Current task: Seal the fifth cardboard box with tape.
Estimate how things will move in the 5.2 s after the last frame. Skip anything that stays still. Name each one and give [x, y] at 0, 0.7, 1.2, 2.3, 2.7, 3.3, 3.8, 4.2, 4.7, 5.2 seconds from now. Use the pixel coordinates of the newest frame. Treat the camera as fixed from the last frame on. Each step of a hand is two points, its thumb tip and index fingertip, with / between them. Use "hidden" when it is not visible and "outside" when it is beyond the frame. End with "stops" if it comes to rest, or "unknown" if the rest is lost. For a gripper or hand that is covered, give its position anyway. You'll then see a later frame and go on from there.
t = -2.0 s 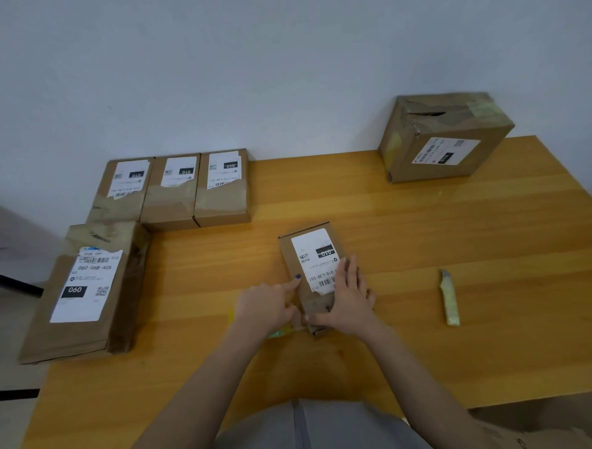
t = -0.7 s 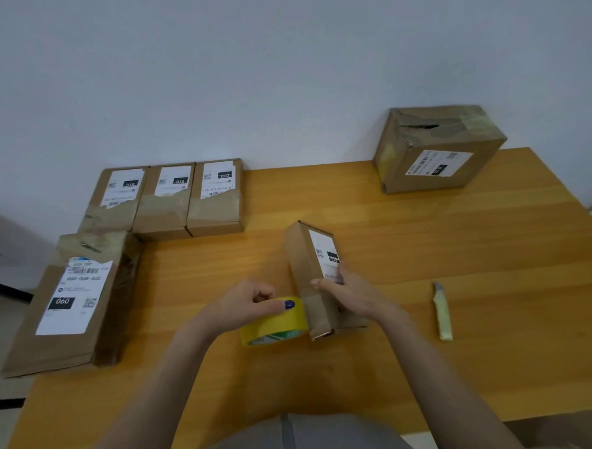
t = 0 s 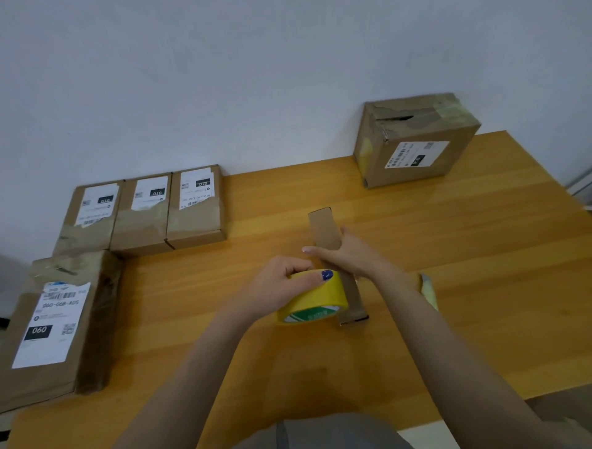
small flat cardboard box with white label: [337, 266] [341, 269] [340, 269] [338, 268] [334, 267] [328, 271] [329, 276] [325, 278] [323, 282] [314, 283]
yellow tape roll: [313, 297] [310, 300] [290, 312] [306, 313] [305, 315] [319, 301] [339, 297] [286, 320] [282, 326] [272, 328]
left hand: [329, 273]/[318, 292] [321, 279]/[310, 298] [305, 289]/[291, 305] [318, 290]/[309, 304] [319, 290]/[310, 305] [330, 286]/[326, 291] [342, 282]/[329, 297] [312, 291]/[277, 301] [301, 297]/[288, 316] [293, 301]/[276, 316]
right hand: [304, 247]/[331, 233] [316, 244]/[334, 211] [314, 244]/[332, 213] [348, 230]/[344, 246] [332, 241]/[349, 247] [340, 242]/[342, 237] [348, 254]/[358, 287] [348, 253]/[357, 288] [345, 254]/[358, 287] [340, 258]/[354, 278]

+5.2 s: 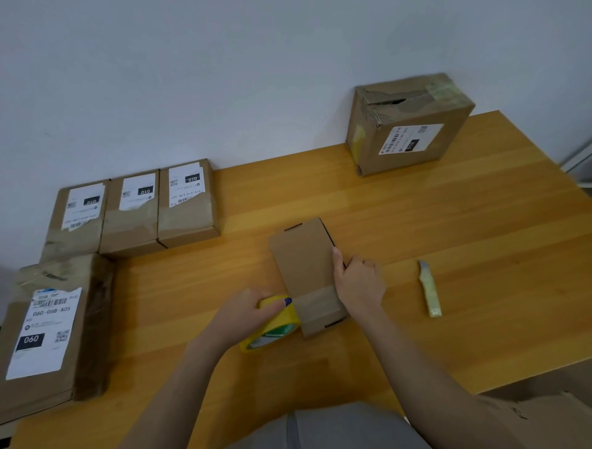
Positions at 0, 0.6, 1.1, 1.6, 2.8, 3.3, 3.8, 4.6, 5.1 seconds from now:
small flat cardboard box with white label: [312, 276] [313, 277] [315, 278] [315, 278] [313, 277] [325, 255] [328, 253] [337, 256] [334, 252]
yellow tape roll: [271, 325] [269, 324] [268, 324] [269, 324] [270, 326] [337, 269] [334, 272] [291, 295] [303, 296]
left hand: [291, 297]/[274, 311] [285, 299]/[277, 305] [284, 301]/[273, 315] [283, 301]/[274, 313] [285, 305]/[277, 309] [352, 250]/[346, 246] [344, 254]/[343, 251] [306, 272]/[301, 277] [316, 273]/[307, 279]
right hand: [337, 250]/[352, 269] [317, 256]/[336, 245] [295, 263]/[310, 243] [289, 274]/[294, 261] [268, 278]/[319, 229] [341, 252]/[338, 247] [317, 245]/[316, 243] [313, 249]/[322, 233] [325, 234]/[354, 213]

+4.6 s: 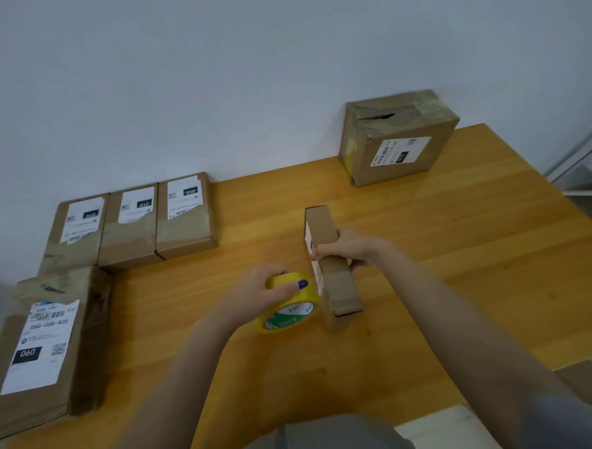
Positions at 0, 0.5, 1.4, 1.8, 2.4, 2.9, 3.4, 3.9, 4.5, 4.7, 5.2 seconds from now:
small flat cardboard box with white label: [332, 264] [329, 260] [318, 268] [309, 277] [309, 279] [305, 278] [303, 280] [301, 282] [296, 283] stops
yellow tape roll: [288, 303] [300, 303] [296, 313] [308, 299] [307, 301] [260, 330] [257, 337] stops
left hand: [302, 279]/[297, 285] [312, 281]/[303, 287] [309, 289]/[303, 297] [319, 277]/[313, 288] [321, 280]/[302, 284] [285, 292]/[256, 314] [275, 300]/[255, 306] [273, 301]/[250, 317] [261, 293]/[243, 319] [260, 294]/[243, 318] [266, 294]/[245, 319]
right hand: [309, 257]/[317, 242] [320, 243]/[347, 222] [313, 265]/[324, 271] [322, 264]/[318, 270] [330, 263]/[341, 297] [326, 258]/[339, 290] [326, 261]/[339, 289] [327, 265]/[349, 268] [305, 248]/[322, 235] [308, 245]/[321, 237] [301, 256]/[315, 255]

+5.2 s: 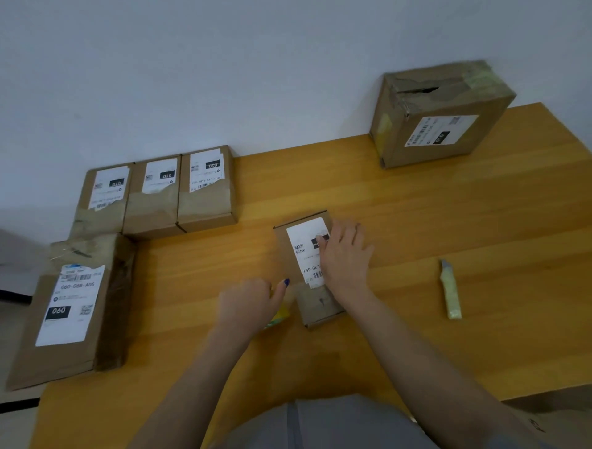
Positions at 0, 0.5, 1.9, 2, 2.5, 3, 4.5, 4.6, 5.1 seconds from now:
small flat cardboard box with white label: [315, 268] [320, 268] [318, 269] [319, 267] [322, 264] [325, 259] [345, 258] [345, 257] [331, 272]
yellow tape roll: [275, 316] [266, 315] [273, 314] [269, 310] [276, 303] [265, 315] [320, 303] [321, 303] [313, 301]
left hand: [283, 275]/[261, 298] [278, 280]/[262, 292] [281, 285]/[261, 298] [280, 284]/[262, 289] [287, 269]/[272, 292] [282, 283]/[267, 302] [334, 273]/[323, 259] [334, 272]/[325, 257] [317, 275]/[311, 278]
right hand: [322, 239]/[336, 239] [299, 242]/[318, 226] [283, 263]/[304, 244] [273, 265]/[302, 231] [297, 250]/[312, 216] [308, 244]/[321, 213] [379, 210]/[358, 227] [349, 215]/[357, 223] [341, 244]/[344, 236]

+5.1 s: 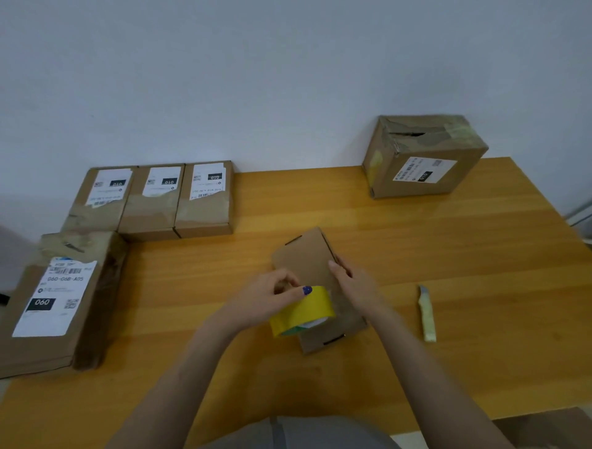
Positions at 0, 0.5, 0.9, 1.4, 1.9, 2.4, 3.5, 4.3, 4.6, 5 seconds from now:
small flat cardboard box with white label: [319, 287] [318, 291] [314, 292] [311, 294] [309, 295] [307, 296] [313, 287] [339, 279] [340, 280] [351, 281]
yellow tape roll: [302, 311] [300, 318] [243, 342] [244, 334] [241, 334] [239, 335] [262, 321] [304, 319] [321, 319] [344, 318]
left hand: [308, 286]/[301, 289] [315, 292]/[302, 311] [271, 312]/[252, 304] [265, 304]/[246, 306] [258, 305]/[240, 308] [256, 304]/[237, 310] [282, 289]/[269, 301] [338, 281]/[326, 285] [337, 283]/[326, 279] [351, 287]/[343, 286]
right hand: [331, 260]/[333, 254] [338, 266]/[339, 300] [334, 264]/[338, 301] [334, 270]/[353, 267] [307, 267]/[337, 251] [278, 278]/[301, 267] [296, 266]/[321, 241] [340, 253]/[347, 265] [341, 257]/[352, 278] [357, 266]/[369, 301]

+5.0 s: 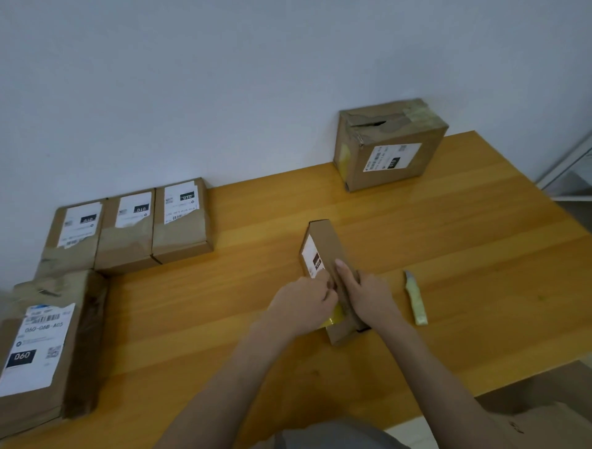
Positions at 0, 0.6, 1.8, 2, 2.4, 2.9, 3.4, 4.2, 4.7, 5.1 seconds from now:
small flat cardboard box with white label: [333, 279] [339, 279] [327, 285] [326, 286] [324, 285] [318, 286] stops
yellow tape roll: [331, 317] [342, 303] [279, 338] [280, 338] [282, 338] [283, 333] [244, 340] [255, 368] [262, 358] [263, 360]
pale yellow utility knife: [415, 298] [415, 298] [415, 298] [415, 298] [415, 298] [415, 298] [415, 298] [415, 298] [415, 302] [402, 300]
left hand: [333, 285]/[327, 285] [354, 286]/[341, 300] [301, 304]/[289, 295] [297, 302]/[288, 299] [297, 302]/[287, 305] [297, 303]/[290, 301] [297, 305]/[287, 308] [284, 328]/[267, 337] [285, 318]/[280, 322] [283, 320]/[279, 325]
right hand: [336, 263]/[354, 295] [340, 259]/[356, 281] [348, 263]/[357, 279] [349, 266]/[363, 267] [348, 263]/[362, 262] [335, 257]/[354, 248] [319, 270]/[335, 257] [302, 274]/[326, 249] [385, 285]/[410, 270] [404, 307]/[412, 317]

